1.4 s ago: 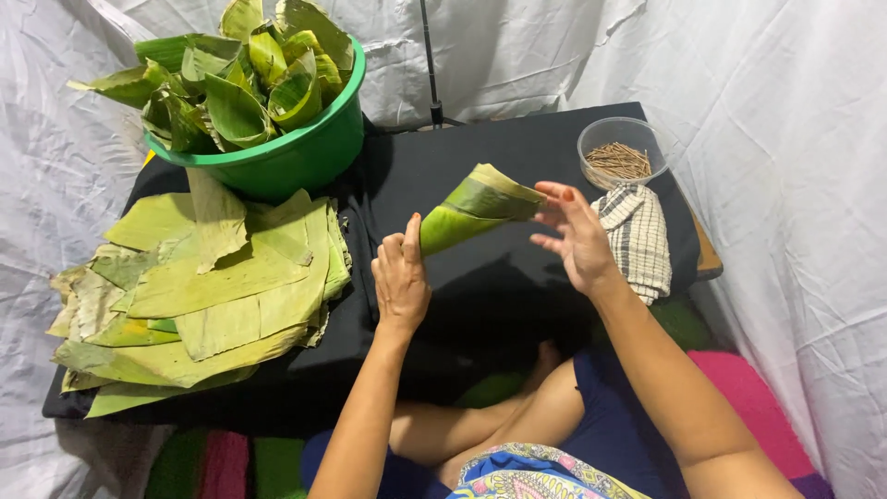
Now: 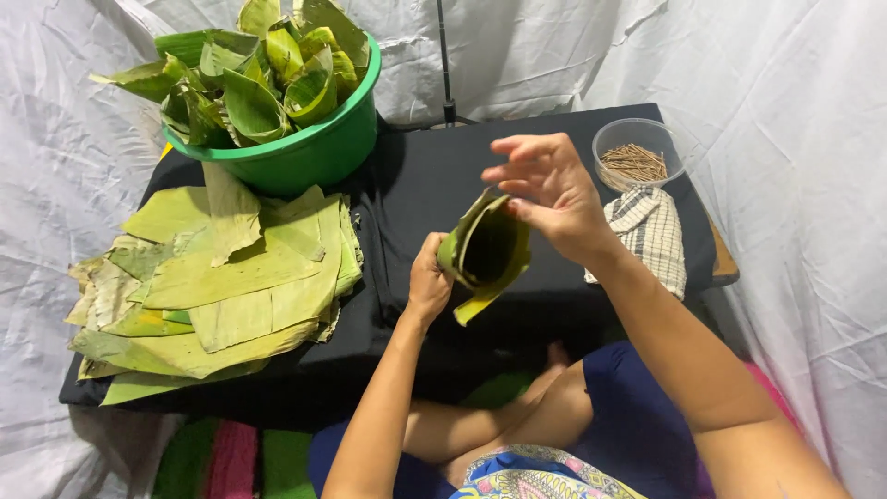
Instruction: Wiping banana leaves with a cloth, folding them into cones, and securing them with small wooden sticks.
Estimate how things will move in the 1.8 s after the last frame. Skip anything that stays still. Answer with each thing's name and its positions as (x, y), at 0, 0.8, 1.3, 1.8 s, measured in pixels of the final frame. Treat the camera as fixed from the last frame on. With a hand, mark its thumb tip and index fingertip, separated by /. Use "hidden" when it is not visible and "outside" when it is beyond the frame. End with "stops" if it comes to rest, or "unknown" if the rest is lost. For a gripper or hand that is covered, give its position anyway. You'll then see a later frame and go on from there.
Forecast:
rolled banana leaf cone: (485, 249) (486, 191) (472, 201) (474, 181)
left hand: (460, 262)/(460, 247) (454, 264)/(452, 232) (441, 248)/(454, 260) (453, 238)/(433, 217)
right hand: (504, 204)/(521, 159) (519, 183)/(514, 175) (536, 159)/(524, 165) (506, 151)/(515, 162)

